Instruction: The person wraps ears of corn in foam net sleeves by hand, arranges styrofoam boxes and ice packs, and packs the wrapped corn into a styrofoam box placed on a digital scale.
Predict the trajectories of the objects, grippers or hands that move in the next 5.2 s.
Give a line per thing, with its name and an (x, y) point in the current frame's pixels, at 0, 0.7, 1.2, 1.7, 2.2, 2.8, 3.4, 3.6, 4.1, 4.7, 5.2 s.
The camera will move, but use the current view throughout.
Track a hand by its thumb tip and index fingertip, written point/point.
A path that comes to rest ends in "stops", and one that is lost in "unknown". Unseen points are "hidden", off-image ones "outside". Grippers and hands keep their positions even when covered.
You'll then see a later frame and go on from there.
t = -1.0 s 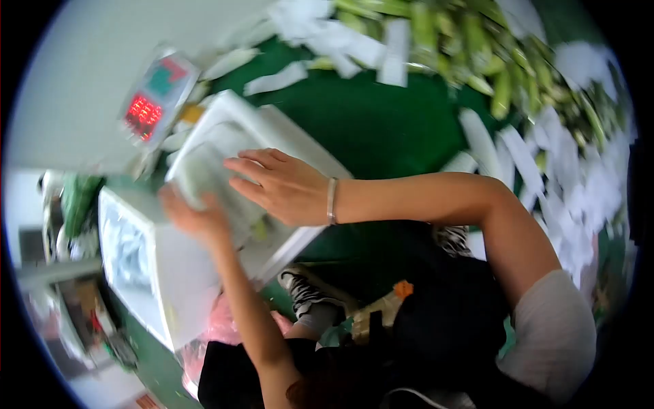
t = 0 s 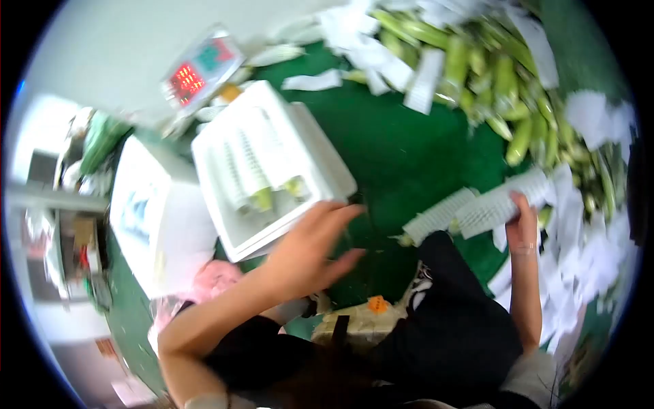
corn ear in white foam net: (248, 167) (248, 167) (248, 167) (248, 167) (248, 167) (248, 167) (253, 168) (238, 161) (175, 216) (184, 253) (241, 218)
corn ear in white foam net: (501, 203) (337, 156) (306, 168) (245, 215) (267, 206) (232, 203) (238, 182) (244, 164) (243, 154) stops
left hand: (353, 258)/(357, 211) (244, 184)/(247, 157) (270, 175)/(285, 164) (243, 172)/(245, 159) (261, 229)/(253, 214) (196, 197)/(193, 190) (262, 153)/(233, 134) (230, 138)/(224, 133) (149, 199)/(168, 185) (152, 262)/(187, 228) (240, 267)/(249, 215)
right hand: (512, 194)/(511, 184) (403, 179)/(391, 142) (356, 197)/(348, 152) (267, 203)/(254, 178) (296, 199)/(276, 181) (268, 184)/(258, 162) (266, 192)/(284, 165) (256, 168)/(278, 164) (243, 170)/(257, 158) (254, 199)/(240, 162) (429, 174)/(417, 150)

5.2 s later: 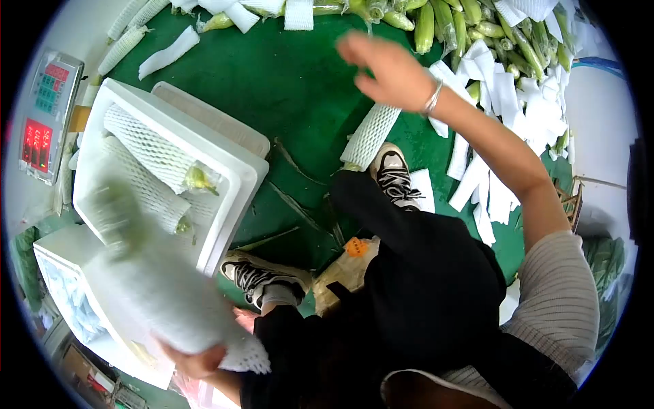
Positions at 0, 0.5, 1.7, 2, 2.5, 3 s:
corn ear in white foam net: (143, 189) (143, 189) (135, 204) (83, 275) (117, 312) (174, 61)
corn ear in white foam net: (169, 281) (330, 182) (187, 220) (116, 239) (115, 211) (101, 242)
corn ear in white foam net: (370, 135) (407, 94) (309, 191) (251, 250) stops
left hand: (219, 341)/(174, 263) (333, 243)/(306, 162) (120, 187)/(100, 203) (67, 266)/(61, 272) (96, 323)/(84, 303) (161, 253)/(150, 242)
right hand: (363, 86)/(336, 63) (427, 138)/(416, 105) (169, 247)/(191, 215) (105, 248)/(119, 245) (130, 232)/(106, 199) (205, 160)/(130, 56)

